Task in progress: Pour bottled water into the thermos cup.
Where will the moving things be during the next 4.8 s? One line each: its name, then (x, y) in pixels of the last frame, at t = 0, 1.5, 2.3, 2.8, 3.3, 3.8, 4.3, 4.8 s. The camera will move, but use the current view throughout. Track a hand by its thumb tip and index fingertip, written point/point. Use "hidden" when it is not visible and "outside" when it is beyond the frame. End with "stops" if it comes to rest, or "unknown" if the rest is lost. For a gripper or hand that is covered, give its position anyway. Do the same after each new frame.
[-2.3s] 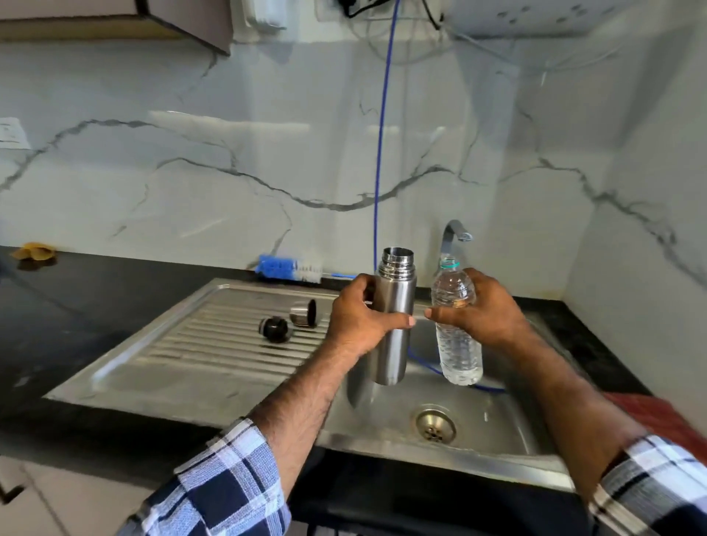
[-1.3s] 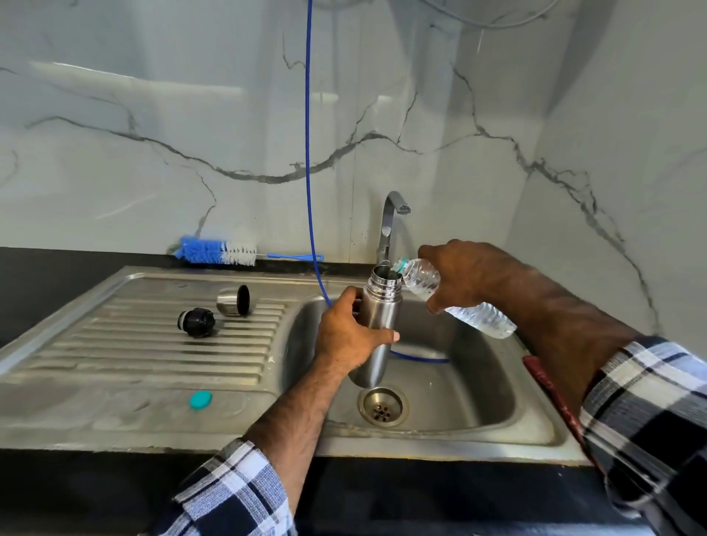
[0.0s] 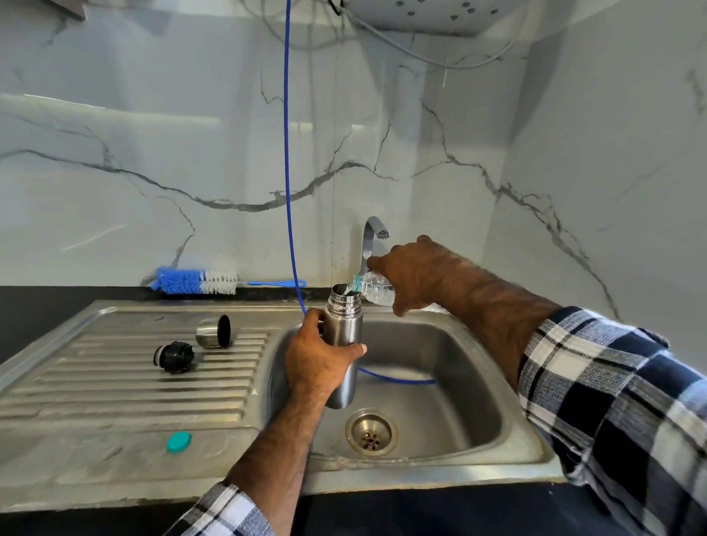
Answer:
clear plastic water bottle: (389, 291) (388, 291) (382, 290) (382, 290) (380, 290) (379, 287) (400, 275) (401, 269)
right hand: (396, 308)/(374, 263) (403, 313)/(372, 267) (405, 312)/(373, 271) (407, 311)/(374, 272) (410, 305)/(377, 275) (408, 302)/(371, 273) (405, 299)/(365, 271) (400, 296)/(364, 271)

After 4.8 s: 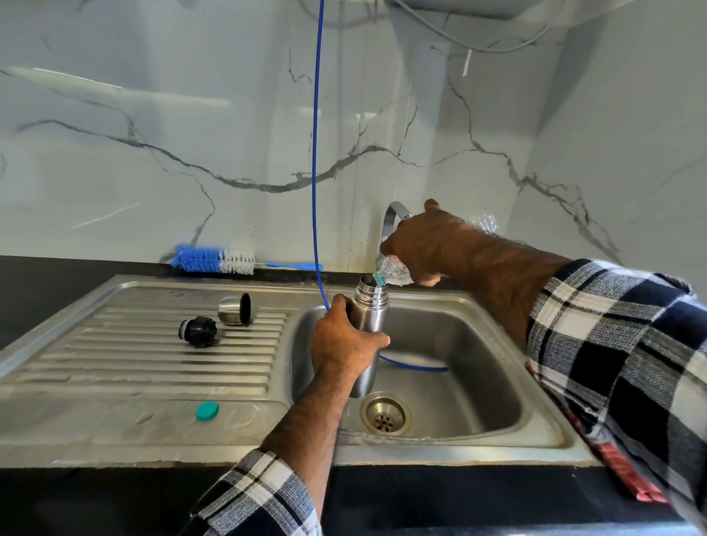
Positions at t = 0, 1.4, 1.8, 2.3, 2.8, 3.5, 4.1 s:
stainless steel thermos: (367, 336) (366, 337) (366, 338) (367, 336) (341, 283) (42, 318) (18, 347)
clear plastic water bottle: (431, 252) (416, 222) (418, 214) (422, 217) (413, 224) (162, 289) (146, 316)
left hand: (392, 337)/(358, 311) (392, 340)/(360, 316) (393, 340)/(360, 316) (393, 339)/(359, 315) (368, 281)/(327, 258) (83, 315)/(7, 286) (55, 344)/outside
right hand: (429, 279)/(391, 253) (403, 254)/(378, 238) (401, 250)/(378, 233) (400, 251)/(378, 231) (380, 235)/(380, 186) (121, 289)/(137, 254) (105, 315)/(129, 276)

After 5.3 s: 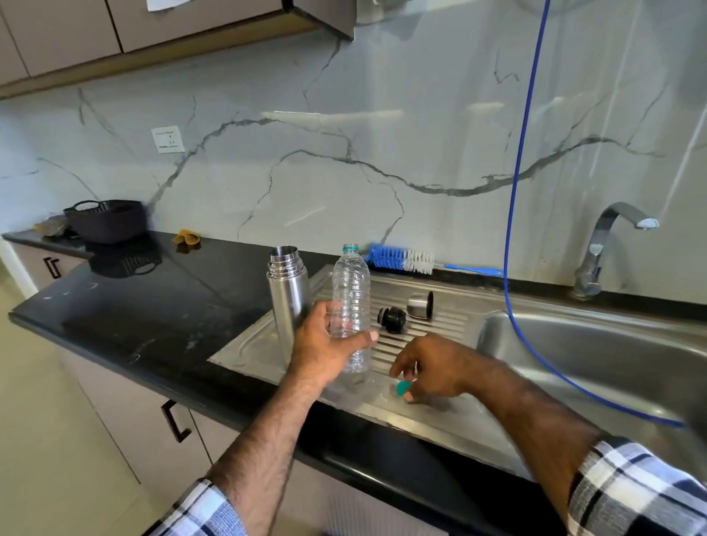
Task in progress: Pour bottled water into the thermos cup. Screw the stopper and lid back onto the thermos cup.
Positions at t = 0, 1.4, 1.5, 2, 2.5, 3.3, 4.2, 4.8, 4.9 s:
clear plastic water bottle: (351, 311) (413, 309) (414, 310) (404, 286) (370, 229) (351, 252) stops
teal bottle cap: (404, 388) hidden hidden (429, 236) (393, 198) (348, 217) stops
black thermos stopper: (391, 319) (391, 319) (391, 319) (391, 319) (391, 319) (391, 319) (390, 316) (398, 315) (407, 317)
left hand: (377, 338)/(344, 311) (421, 360)/(396, 303) (419, 358)/(392, 299) (423, 329)/(381, 279) (379, 274)/(346, 265) (372, 275)/(347, 273) (374, 302)/(371, 283) (326, 305)/(260, 303) (327, 307)/(275, 310)
right hand: (407, 396)/(391, 376) (443, 254)/(473, 278) (443, 255)/(480, 283) (412, 236)/(426, 244) (384, 202)/(388, 193) (354, 227)/(350, 215) (389, 322)/(388, 305) (384, 328)/(407, 303) (393, 330)/(415, 305)

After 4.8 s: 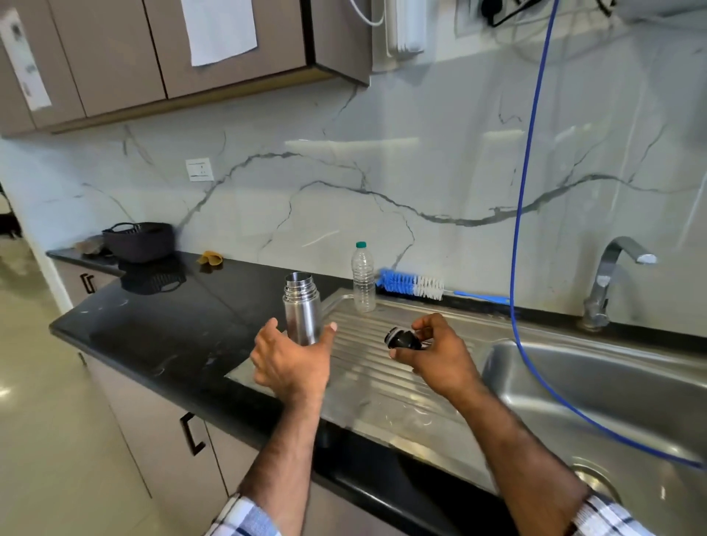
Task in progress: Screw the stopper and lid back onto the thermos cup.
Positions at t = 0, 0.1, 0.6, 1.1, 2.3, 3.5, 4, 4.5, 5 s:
stainless steel thermos: (304, 328) (305, 328) (355, 319) (540, 321) (578, 364) (582, 375) (589, 381) (589, 382) (580, 377)
black thermos stopper: (403, 339) (412, 342) (477, 322) (628, 304) (606, 285) (591, 305) (602, 310) (601, 309) (597, 303)
left hand: (336, 327)/(276, 324) (337, 329)/(289, 331) (381, 313)/(350, 317) (575, 316)/(531, 313) (617, 368)/(569, 348) (624, 374)/(574, 351) (630, 378)/(584, 357) (630, 381)/(589, 360) (622, 375)/(579, 352)
right hand: (390, 352)/(412, 329) (398, 354)/(419, 330) (469, 335)/(489, 314) (617, 300)/(641, 287) (609, 289)/(610, 268) (603, 302)/(601, 295) (597, 310)/(586, 291) (603, 307)/(592, 288) (591, 302)/(596, 287)

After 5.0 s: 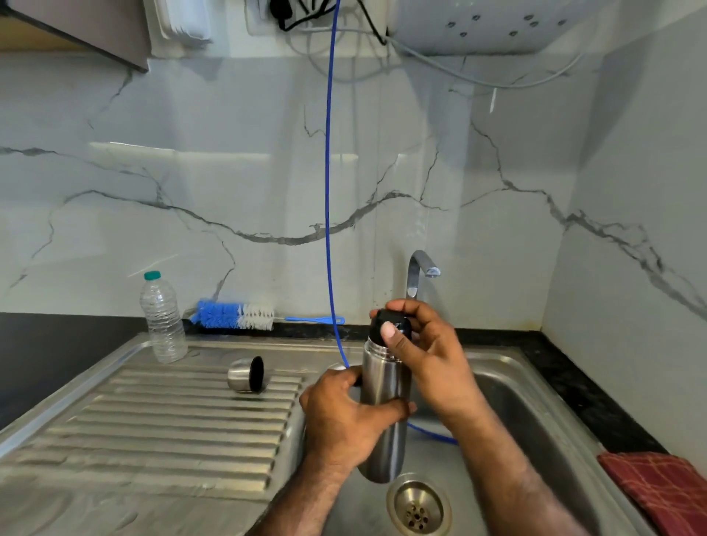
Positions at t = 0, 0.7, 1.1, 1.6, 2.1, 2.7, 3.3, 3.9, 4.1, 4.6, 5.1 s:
stainless steel thermos: (384, 410) (374, 411) (340, 392) (175, 353) (182, 357) (328, 381) (334, 389) (378, 423) (375, 424) stops
black thermos stopper: (390, 327) (392, 328) (333, 303) (167, 276) (172, 279) (315, 298) (328, 304) (377, 341) hidden hidden hidden
steel thermos cup lid: (246, 375) (246, 375) (246, 375) (246, 375) (256, 358) (404, 366) (398, 370) (389, 321) (379, 338) (382, 340) (385, 340)
left hand: (417, 401)/(383, 380) (407, 398)/(376, 381) (368, 375)/(337, 366) (199, 335)/(163, 326) (208, 339)/(174, 334) (354, 364)/(324, 359) (359, 375)/(329, 362) (406, 414)/(382, 389) stops
right hand: (381, 329)/(388, 309) (371, 327)/(392, 312) (407, 299)/(374, 304) (240, 347)/(247, 342) (238, 379)/(247, 343) (385, 366)/(407, 350) (380, 365)/(399, 343) (387, 326)/(400, 299) (370, 346)/(379, 314) (377, 345)/(392, 325) (359, 360)/(386, 324)

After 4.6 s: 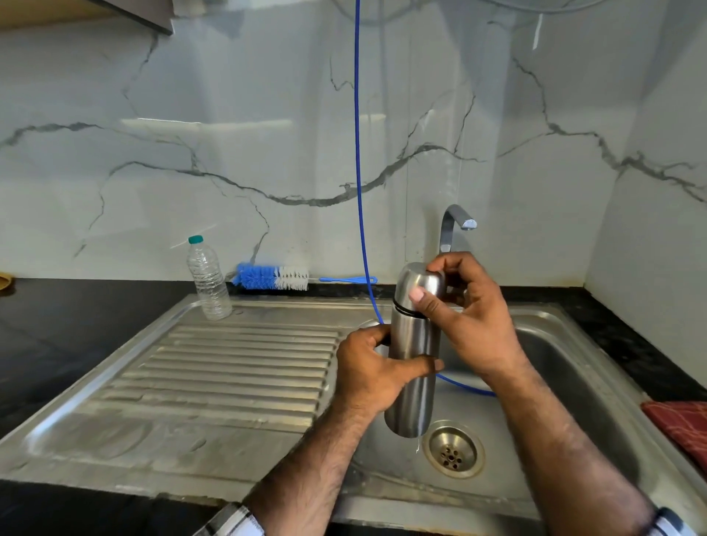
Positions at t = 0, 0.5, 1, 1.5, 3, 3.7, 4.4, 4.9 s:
stainless steel thermos: (412, 370) (411, 369) (415, 372) (415, 374) (418, 376) (295, 280) (275, 275) (277, 275)
steel thermos cup lid: (419, 288) (422, 289) (419, 289) (419, 292) (421, 281) (297, 214) (269, 229) (273, 228)
left hand: (442, 359)/(415, 338) (442, 357)/(414, 337) (445, 358)/(416, 338) (444, 362)/(415, 341) (432, 365)/(423, 346) (308, 271)/(284, 264) (289, 269)/(269, 257) (292, 273)/(273, 259)
right hand: (415, 292)/(430, 273) (398, 305)/(424, 272) (415, 284)/(420, 271) (430, 292)/(426, 275) (406, 263)/(403, 255) (266, 225)/(280, 204) (280, 234)/(252, 225) (283, 238)/(254, 221)

